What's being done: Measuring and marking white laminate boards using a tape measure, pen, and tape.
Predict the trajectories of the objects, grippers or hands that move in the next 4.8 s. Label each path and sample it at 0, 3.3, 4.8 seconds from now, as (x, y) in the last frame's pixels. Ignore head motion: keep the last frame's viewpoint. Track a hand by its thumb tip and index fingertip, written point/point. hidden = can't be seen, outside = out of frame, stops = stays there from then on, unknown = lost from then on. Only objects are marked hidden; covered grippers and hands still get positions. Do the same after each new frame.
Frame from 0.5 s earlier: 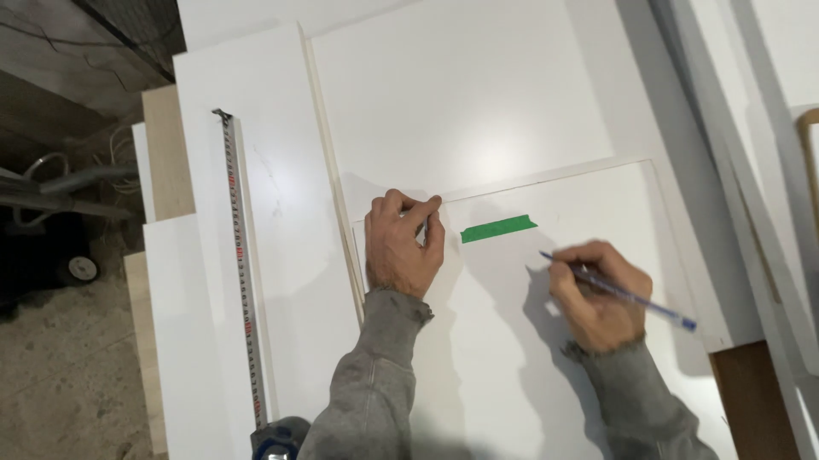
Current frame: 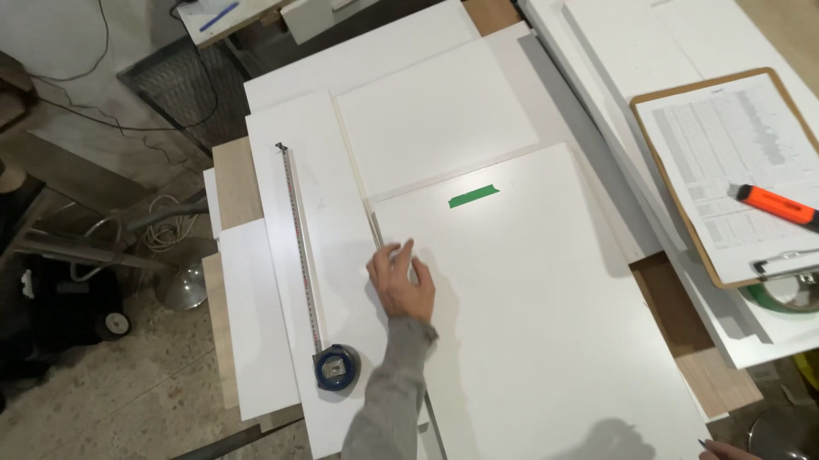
blue ballpoint pen: (705, 446) outside outside
white board with green tape: (531, 319) outside outside
left hand: (417, 262)/(413, 242) outside outside
right hand: (723, 421)/(723, 415) outside outside

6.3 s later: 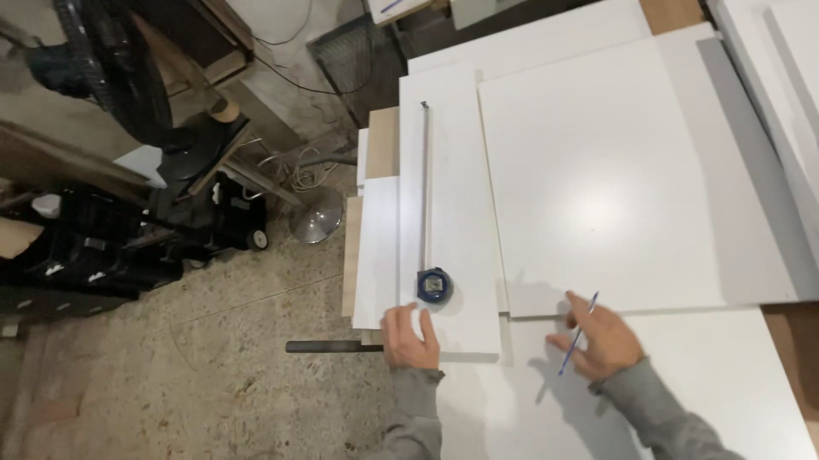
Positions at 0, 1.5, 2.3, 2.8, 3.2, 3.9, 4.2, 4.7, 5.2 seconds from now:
blue ballpoint pen: (578, 332) (592, 309) (480, 344) (486, 345) (520, 369) (788, 440) (812, 443) outside outside
blue tape measure: (434, 286) (593, 301) (574, 295) stops
narrow white laminate board: (448, 217) (383, 253) (372, 240) stops
narrow white laminate board: hidden (450, 187) (449, 197) (458, 209) (452, 240) (566, 384) (577, 347) (594, 359) (595, 368)
left hand: (435, 310)/(420, 298) (323, 326)/(330, 325) (435, 298)/(423, 296) (437, 298)/(428, 299) (421, 325)/(415, 327) (399, 283)/(370, 255) (400, 315)/(385, 300) (398, 330)/(390, 321) (403, 350)/(396, 339)
right hand: (552, 339)/(571, 292) (562, 318)/(598, 304) (484, 344)/(495, 321) (472, 337)/(497, 326) (499, 349)/(523, 360) outside/(719, 451) (737, 385)/(731, 371) (792, 412)/outside outside

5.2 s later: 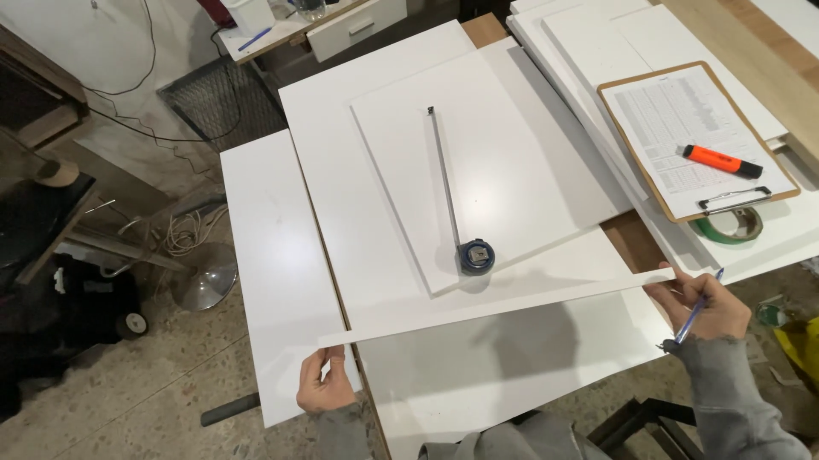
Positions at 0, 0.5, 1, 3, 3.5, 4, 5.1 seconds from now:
blue ballpoint pen: (695, 310) (613, 240) (521, 192) stops
blue tape measure: (476, 257) (476, 257) (469, 256) hidden hidden (622, 263) (694, 252)
narrow white laminate board: (499, 307) (494, 312) (502, 317) (520, 301) (520, 302) (521, 303) (478, 327)
left hand: (336, 350)/(327, 345) (336, 361)/(325, 357) (338, 363)/(327, 358) (311, 330)/(310, 326) (308, 332)/(315, 325) (321, 344)/(317, 328) (285, 365)/(282, 355)
right hand: (652, 287)/(682, 312) (586, 230)/(600, 221) (450, 278)/(467, 240) unknown

